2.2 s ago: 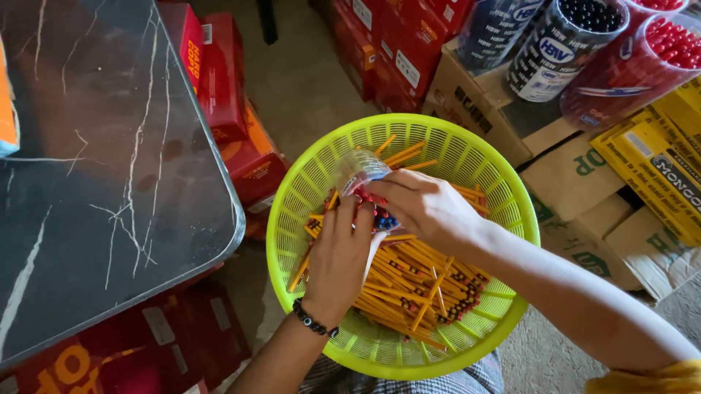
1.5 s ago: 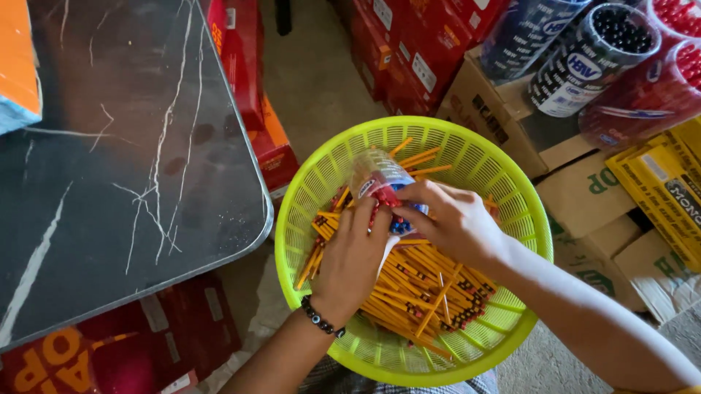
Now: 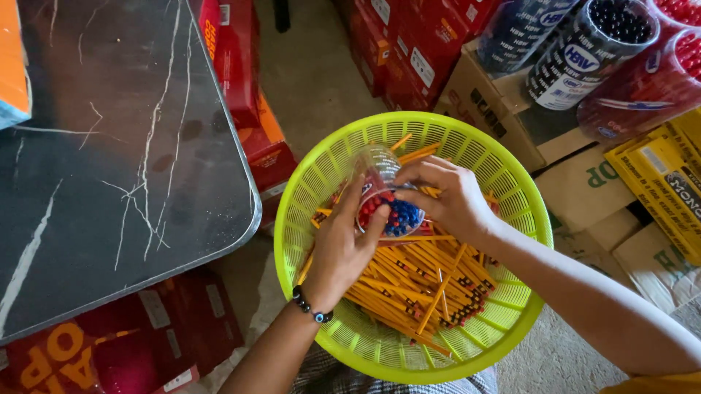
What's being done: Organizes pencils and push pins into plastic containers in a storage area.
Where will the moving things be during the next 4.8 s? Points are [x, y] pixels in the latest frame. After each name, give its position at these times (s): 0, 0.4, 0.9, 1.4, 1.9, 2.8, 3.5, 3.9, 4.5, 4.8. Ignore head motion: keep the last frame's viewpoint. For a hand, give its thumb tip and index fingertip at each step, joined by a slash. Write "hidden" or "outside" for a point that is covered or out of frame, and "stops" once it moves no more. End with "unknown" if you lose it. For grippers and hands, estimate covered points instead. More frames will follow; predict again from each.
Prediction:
clear tub of red and blue pens: [384, 193] [385, 190] [386, 191] [386, 190] [388, 190] [388, 189] [399, 222] [419, 225] [535, 133] outside
left hand: [383, 210]/[358, 173] [387, 209]/[361, 171] [382, 206]/[364, 173] [384, 204]/[366, 173] [375, 208]/[362, 174] [368, 186]/[362, 170] [420, 267]/[364, 180] [432, 272]/[383, 179] [550, 195]/[510, 92] [612, 42]/outside
right hand: [400, 198]/[401, 180] [399, 200]/[400, 185] [399, 204]/[401, 188] [401, 205]/[398, 189] [398, 208]/[395, 195] [411, 235]/[399, 161] [413, 281]/[407, 179] [433, 269]/[426, 177] [497, 219]/[543, 119] [558, 76]/outside

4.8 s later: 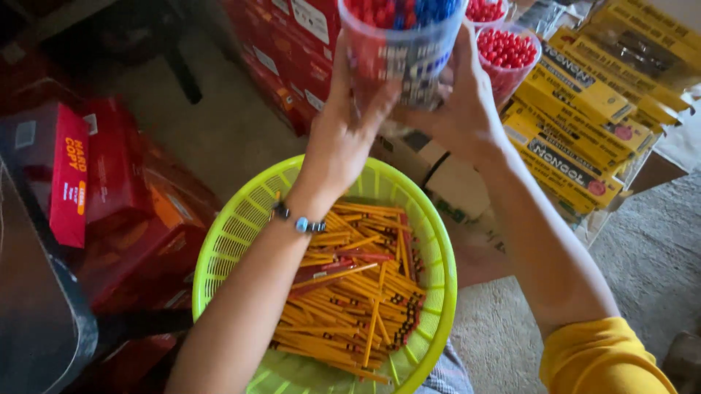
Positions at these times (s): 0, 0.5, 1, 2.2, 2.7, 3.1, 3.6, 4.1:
clear tub of red and blue pens: [400, 46] outside outside outside stops
red-labelled tub of round-capped red pens: [505, 63] [505, 63] [505, 63] [500, 98] [494, 90] [486, 91] [491, 92] [491, 78]
HBW Matrix tub of red pens: [485, 13] [485, 13] [485, 13] [485, 13] [485, 13] [479, 22] [493, 16] outside
left hand: [397, 92]/[344, 33] outside [384, 17]/outside [496, 83]/[471, 71] [491, 86]/[471, 69] [478, 87]/[465, 81] [473, 85]/[450, 94] [439, 81]/[439, 85]
right hand: [388, 117]/[438, 17] [382, 11]/outside [382, 26]/outside [474, 136]/[537, 61] [504, 37]/outside [460, 56]/outside [475, 53]/outside [549, 51]/outside

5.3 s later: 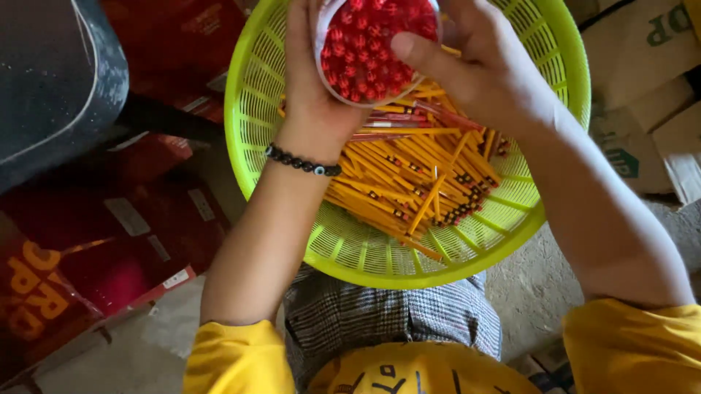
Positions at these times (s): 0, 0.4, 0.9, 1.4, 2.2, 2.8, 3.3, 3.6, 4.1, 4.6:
HBW Matrix tub of red pens: [377, 46] [380, 46] [361, 53] [364, 54] [369, 63] [386, 67] [390, 68] [391, 68] [396, 64] [402, 63]
red ballpoint pen: hidden hidden hidden hidden hidden hidden [457, 99] [453, 98] [507, 71] [443, 74]
left hand: outside outside [308, 3]/outside [305, 8]/[347, 6] [320, 26]/[348, 10] [376, 91]/[366, 20] [349, 86]/[381, 28] [354, 91]/[388, 27] [363, 77]/[395, 34] [370, 86]/[394, 47]
right hand: [398, 49]/outside [399, 63]/[412, 4] [424, 61]/[412, 28] [398, 65]/[408, 21] [447, 55]/[411, 33] [436, 49]/[424, 50] [446, 46]/[444, 35] [472, 85]/[471, 70] [517, 108]/[519, 97] [472, 113]/[479, 95]

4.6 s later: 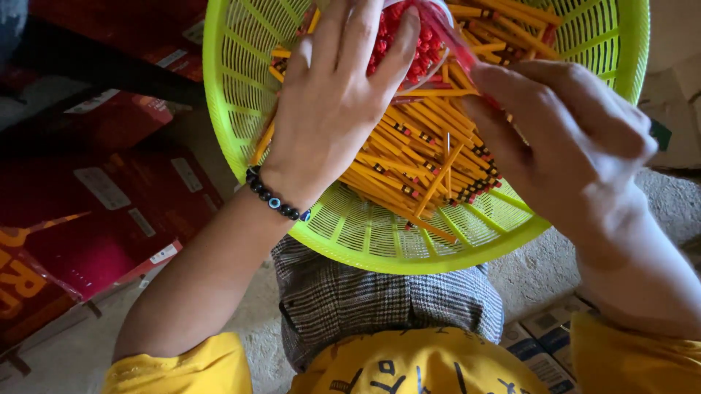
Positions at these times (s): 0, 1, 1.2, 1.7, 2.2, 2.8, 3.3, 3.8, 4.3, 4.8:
HBW Matrix tub of red pens: [405, 37] [395, 33] [390, 28] [381, 23] [357, 33] stops
red ballpoint pen: hidden hidden hidden hidden hidden [318, 106] [318, 106] [318, 106] [349, 126] [382, 146]
left hand: [368, 65]/[397, 17] [372, 71]/[396, 21] [371, 75]/[396, 25] [347, 100]/[400, 35] [372, 172]/[348, 108] [338, 184]/[335, 167] [328, 194]/[340, 180] [335, 193]/[339, 181] [305, 127]/[313, 134] [356, 189]/[356, 185]
right hand: [489, 98]/[499, 77] [449, 22]/[449, 6] [446, 26]/[457, 2] [447, 80]/[447, 62] [429, 97]/[435, 86] [438, 137]/[452, 135] [410, 171]/[406, 164] [401, 173]/[398, 157] [407, 167]/[383, 122] [413, 151]/[423, 137]

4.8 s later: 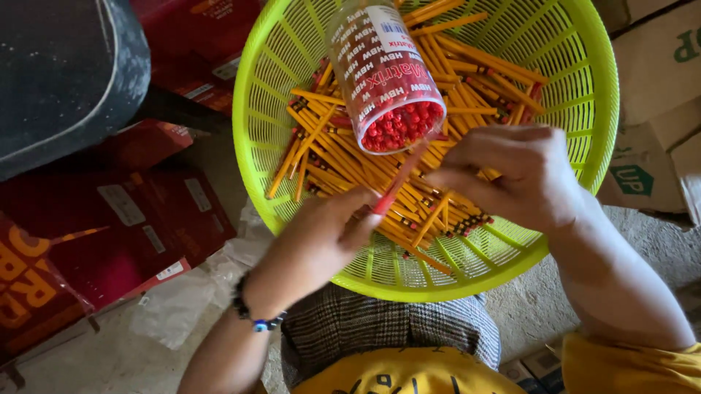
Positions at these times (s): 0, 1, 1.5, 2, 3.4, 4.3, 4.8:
red ballpoint pen: [402, 177] [416, 168] [426, 159] [422, 148] [427, 123] [418, 120] [427, 124]
left hand: [375, 215]/[374, 210] [421, 215]/[426, 204] [429, 189]/[444, 170] [421, 170]/[434, 153] [421, 164]/[397, 113] [418, 164]/[396, 116] [423, 149]/[410, 126]
right hand: [433, 185]/[443, 173] [425, 172]/[417, 158] [439, 192]/[441, 140] [426, 200]/[433, 154] [442, 172]/[440, 143] [437, 142]/[436, 111] [451, 128]/[443, 92]

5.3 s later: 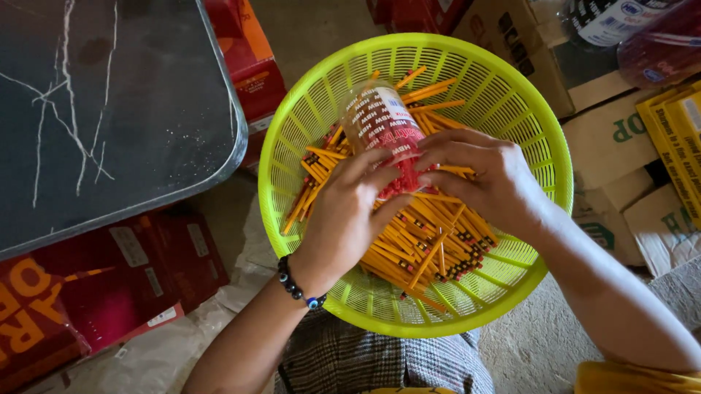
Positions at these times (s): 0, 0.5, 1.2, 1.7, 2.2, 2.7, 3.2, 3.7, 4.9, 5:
red ballpoint pen: [411, 175] [412, 177] [409, 182] [411, 184] [418, 183] [424, 188] [422, 182] [413, 173] hidden hidden
left hand: [405, 193]/[401, 167] [412, 195]/[403, 171] [400, 172]/[391, 140] [400, 176]/[389, 132] [399, 171]/[383, 131] [402, 168]/[385, 134] [399, 170]/[385, 136] [401, 168]/[387, 142] [388, 182]/[379, 143] [386, 183]/[378, 142]
right hand: [429, 183]/[423, 163] [431, 183]/[421, 164] [430, 188]/[424, 176] [434, 195]/[420, 181] [424, 199]/[436, 184] [424, 208]/[435, 195] [436, 194]/[430, 214] [418, 180]/[416, 190] [412, 176]/[441, 169] [408, 172]/[439, 170]

